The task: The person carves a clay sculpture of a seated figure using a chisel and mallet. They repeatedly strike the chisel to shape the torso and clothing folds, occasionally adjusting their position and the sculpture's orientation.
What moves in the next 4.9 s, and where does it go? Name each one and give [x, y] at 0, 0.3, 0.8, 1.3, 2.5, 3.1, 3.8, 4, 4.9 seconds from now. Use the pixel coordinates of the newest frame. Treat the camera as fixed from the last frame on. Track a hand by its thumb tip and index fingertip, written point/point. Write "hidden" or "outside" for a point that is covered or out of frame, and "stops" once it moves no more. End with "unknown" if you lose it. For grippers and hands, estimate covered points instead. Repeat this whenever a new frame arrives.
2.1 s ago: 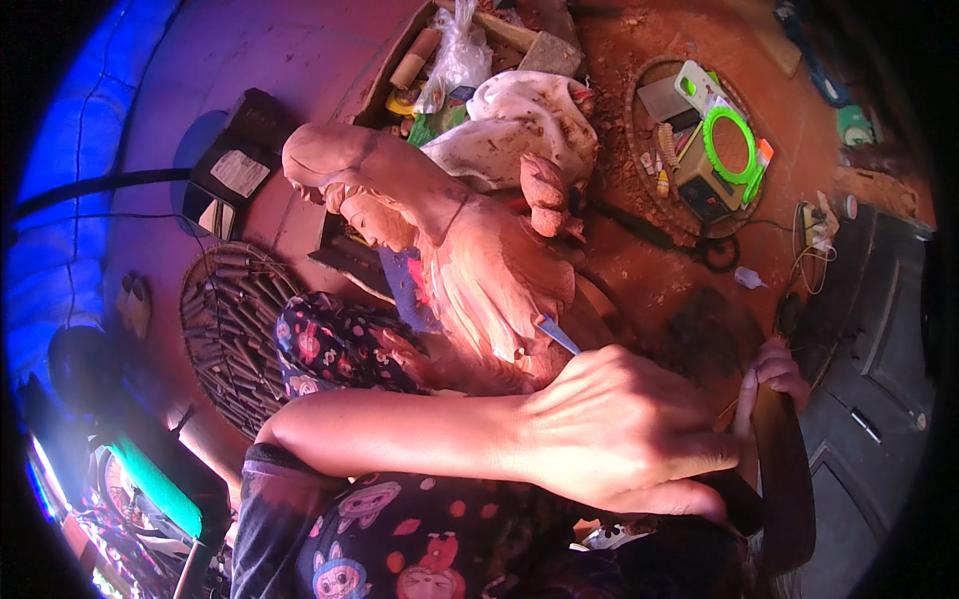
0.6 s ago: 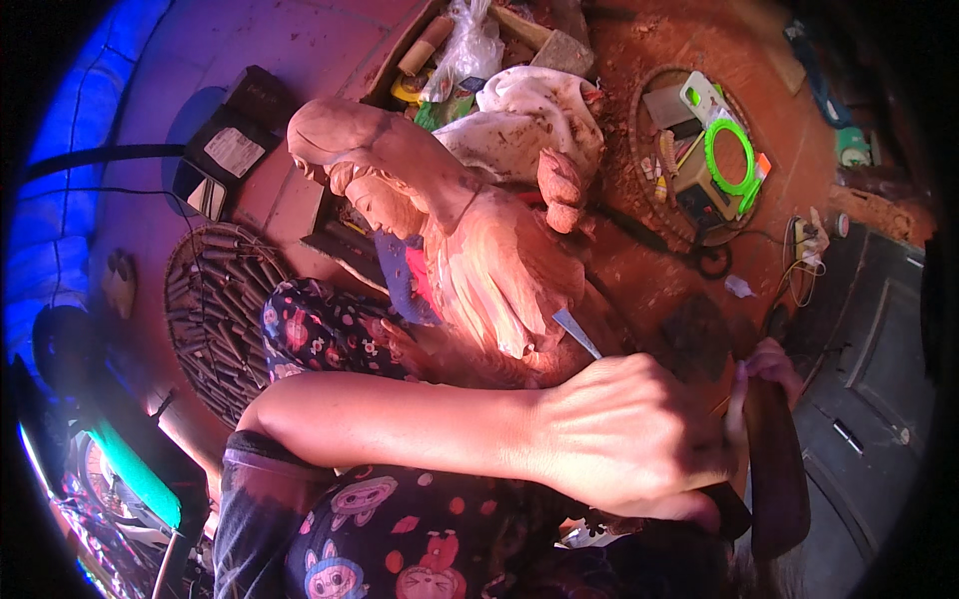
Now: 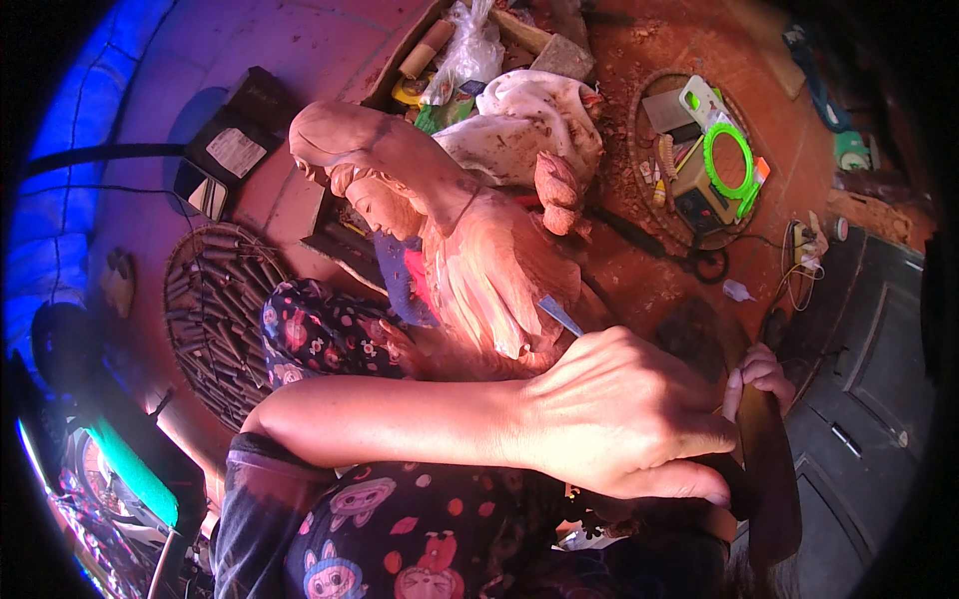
metal chisel: [562, 316] [558, 312] [559, 302] [551, 289] [574, 300] [564, 276] [575, 360] [571, 351] [550, 324]
dark wooden mallet: [766, 454] [757, 444] [753, 429] [755, 424] [774, 446] [760, 437] [764, 470] [769, 480] [743, 496]
left hand: [699, 500]/[709, 441] [698, 496]/[712, 439] [697, 489]/[709, 434] [697, 487]/[705, 437] [725, 469]/[703, 414] [697, 476]/[682, 421] [653, 564]/[647, 504] [651, 569]/[650, 504] [638, 542]/[648, 481]
right hand: [731, 367]/[755, 377] [732, 368]/[757, 378] [731, 364]/[753, 376] [732, 360]/[755, 369] [726, 366]/[752, 374] [717, 364]/[742, 373] [729, 392]/[757, 403] [751, 412]/[773, 429] [756, 413]/[768, 434]

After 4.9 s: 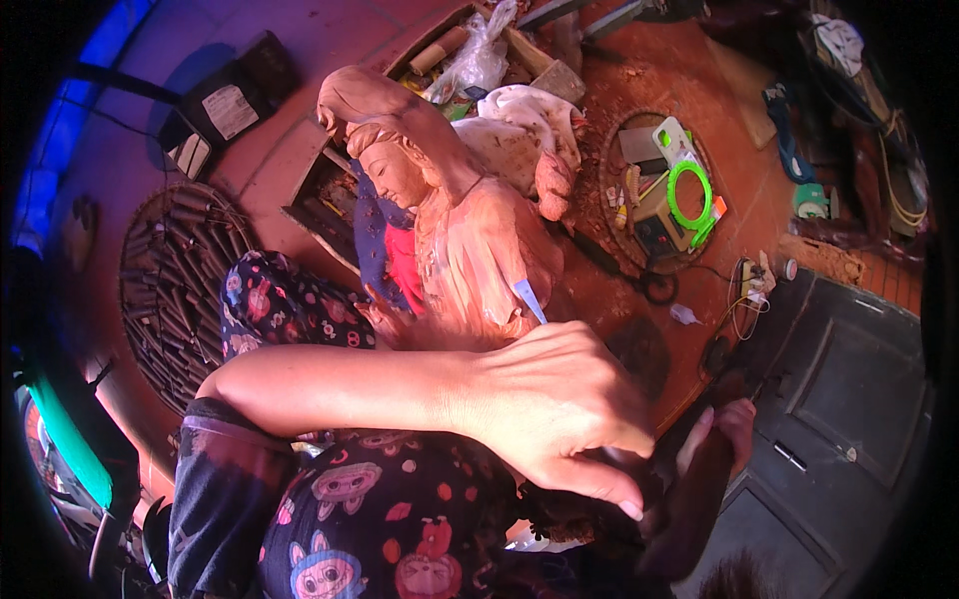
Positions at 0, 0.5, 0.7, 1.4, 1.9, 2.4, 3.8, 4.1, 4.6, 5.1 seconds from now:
metal chisel: [532, 302] [542, 336] [539, 334] [534, 325] [526, 321] [526, 355] [527, 329] [533, 325] [570, 345] [540, 330]
dark wooden mallet: [700, 487] [722, 480] [722, 480] [700, 498] [688, 488] [690, 484] [687, 495] [703, 494] [714, 486] [711, 489]
left hand: [618, 510]/[621, 452] [586, 554]/[587, 485] [593, 555]/[584, 481] [580, 552]/[569, 473] [585, 548]/[583, 472] [528, 564]/[556, 509] [558, 579]/[556, 480] [579, 562]/[568, 474] [595, 563]/[605, 494] [597, 549]/[593, 474]
right hand: [707, 411]/[720, 429] [706, 414]/[727, 429] [709, 426]/[728, 435] [704, 440]/[716, 457] [696, 421]/[704, 440] [686, 421]/[700, 435] [697, 436]/[713, 450] [705, 438]/[720, 451] [707, 423]/[726, 438] [701, 428]/[716, 445]

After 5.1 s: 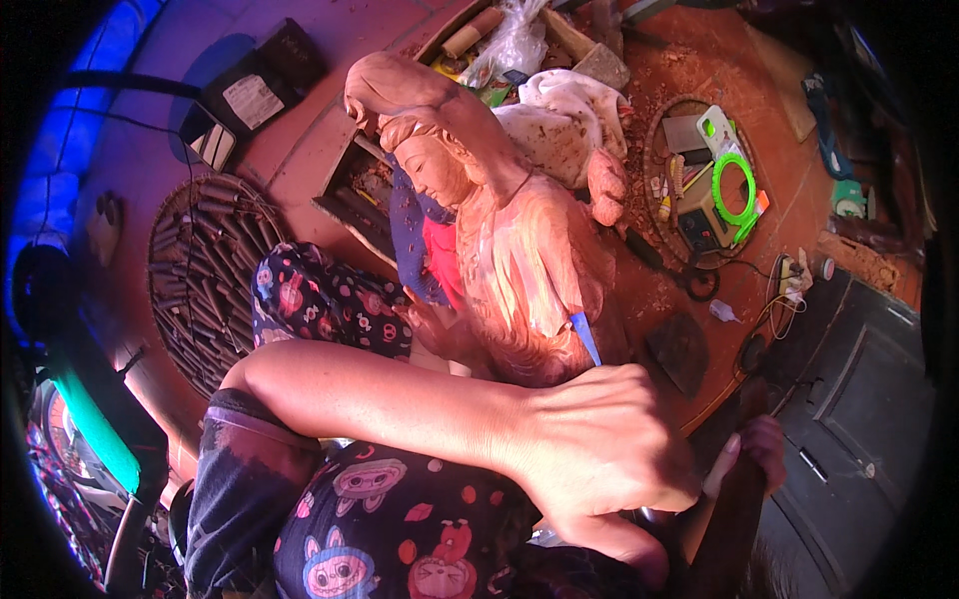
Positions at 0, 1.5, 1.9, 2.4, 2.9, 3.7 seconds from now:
dark wooden mallet: [737, 502] [740, 499] [735, 485] [725, 501] [725, 500] [758, 512]
left hand: [624, 563]/[628, 489] [653, 549]/[644, 472] [648, 544]/[644, 473] [611, 554]/[619, 489] [617, 580]/[627, 504] [648, 547]/[639, 482]
right hand: [734, 438]/[747, 457] [741, 437]/[753, 450] [731, 423]/[748, 435] [720, 433]/[737, 446] [719, 433]/[736, 447] [761, 447]/[771, 467]

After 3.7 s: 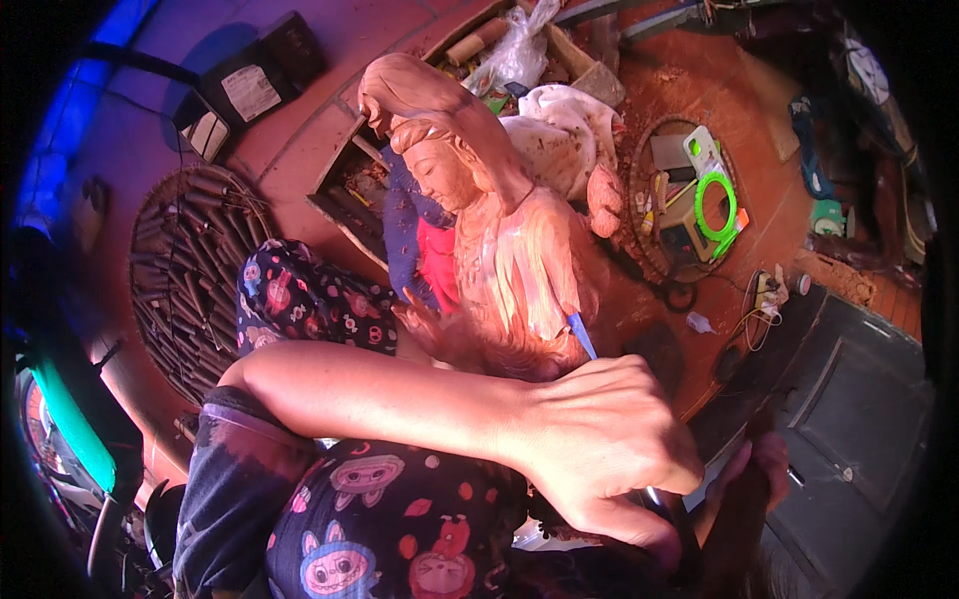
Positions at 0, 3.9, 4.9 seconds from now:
metal chisel: [583, 337] [629, 327] [582, 320]
dark wooden mallet: [740, 509] [715, 523] [711, 535]
left hand: [643, 539]/[631, 478] [629, 523]/[599, 475] [672, 499]/[609, 461]
right hand: [741, 448]/[751, 467] [712, 445]/[733, 465] [703, 458]/[716, 473]

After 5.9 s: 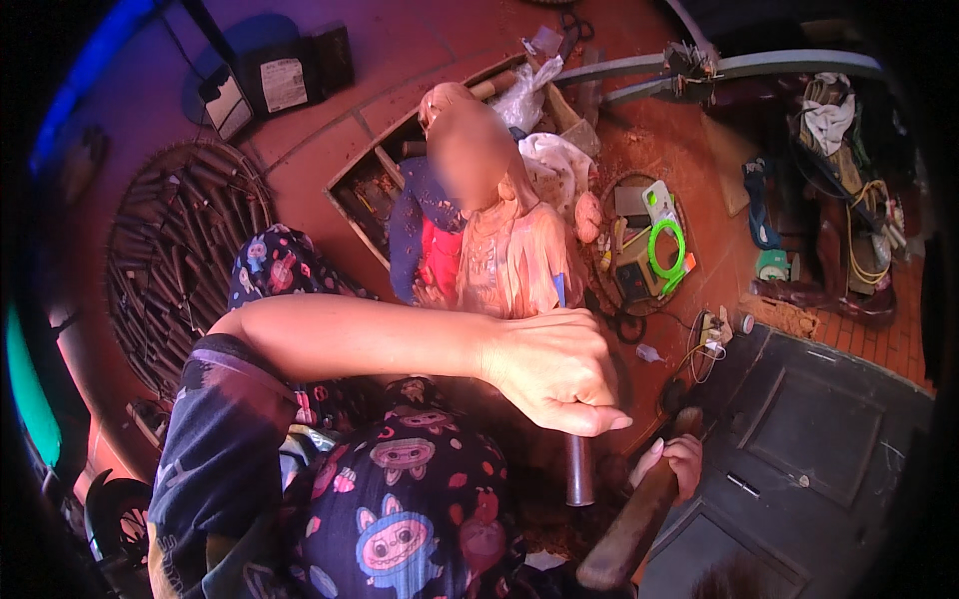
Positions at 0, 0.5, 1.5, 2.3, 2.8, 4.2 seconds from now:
metal chisel: [562, 294] [559, 288] [558, 272] [555, 269] [508, 346] [578, 330]
dark wooden mallet: [641, 506] [634, 502] [634, 479] [636, 496] [690, 472] [702, 475]
left hand: [609, 425]/[563, 399] [596, 421]/[554, 390] [594, 410]/[551, 380] [600, 398]/[554, 376] [592, 510]/[602, 461] [666, 478]/[658, 423]
right hand: [664, 438]/[672, 455] [663, 435]/[674, 452] [665, 422]/[679, 438] [665, 422]/[678, 440] [675, 412]/[703, 421] [668, 424]/[694, 427]

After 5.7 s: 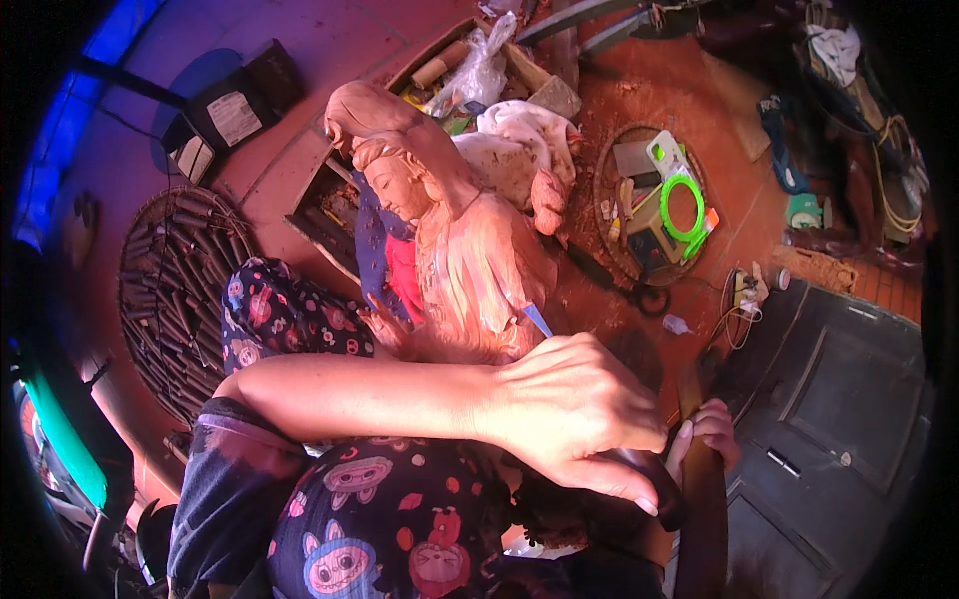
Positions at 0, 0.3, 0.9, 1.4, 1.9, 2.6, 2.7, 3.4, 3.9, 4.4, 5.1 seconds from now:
metal chisel: [539, 322] [535, 313] [545, 336] [543, 333] [537, 322] [537, 305] [553, 346] [526, 335] [529, 313] [534, 309] [526, 301]
dark wooden mallet: [701, 487] [696, 466] [698, 471] [709, 499] [693, 514] [675, 510] [691, 502] [695, 506] [685, 504] [693, 507] [678, 494]
left hand: [636, 507]/[633, 449] [626, 505]/[620, 445] [632, 526]/[598, 471] [655, 525]/[588, 466] [636, 511]/[573, 454] [605, 516]/[568, 456] [592, 541]/[577, 484] [611, 535]/[572, 472] [619, 506]/[569, 446] [644, 495]/[580, 440] [627, 474]/[565, 421]
right hand: [687, 410]/[708, 425] [691, 403]/[705, 418] [683, 410]/[702, 421] [694, 432]/[707, 446] [684, 456]/[696, 468] [680, 433]/[691, 446] [675, 441]/[693, 453] [681, 444]/[692, 456] [682, 441]/[700, 457] [693, 437]/[707, 453] [682, 429]/[699, 446]

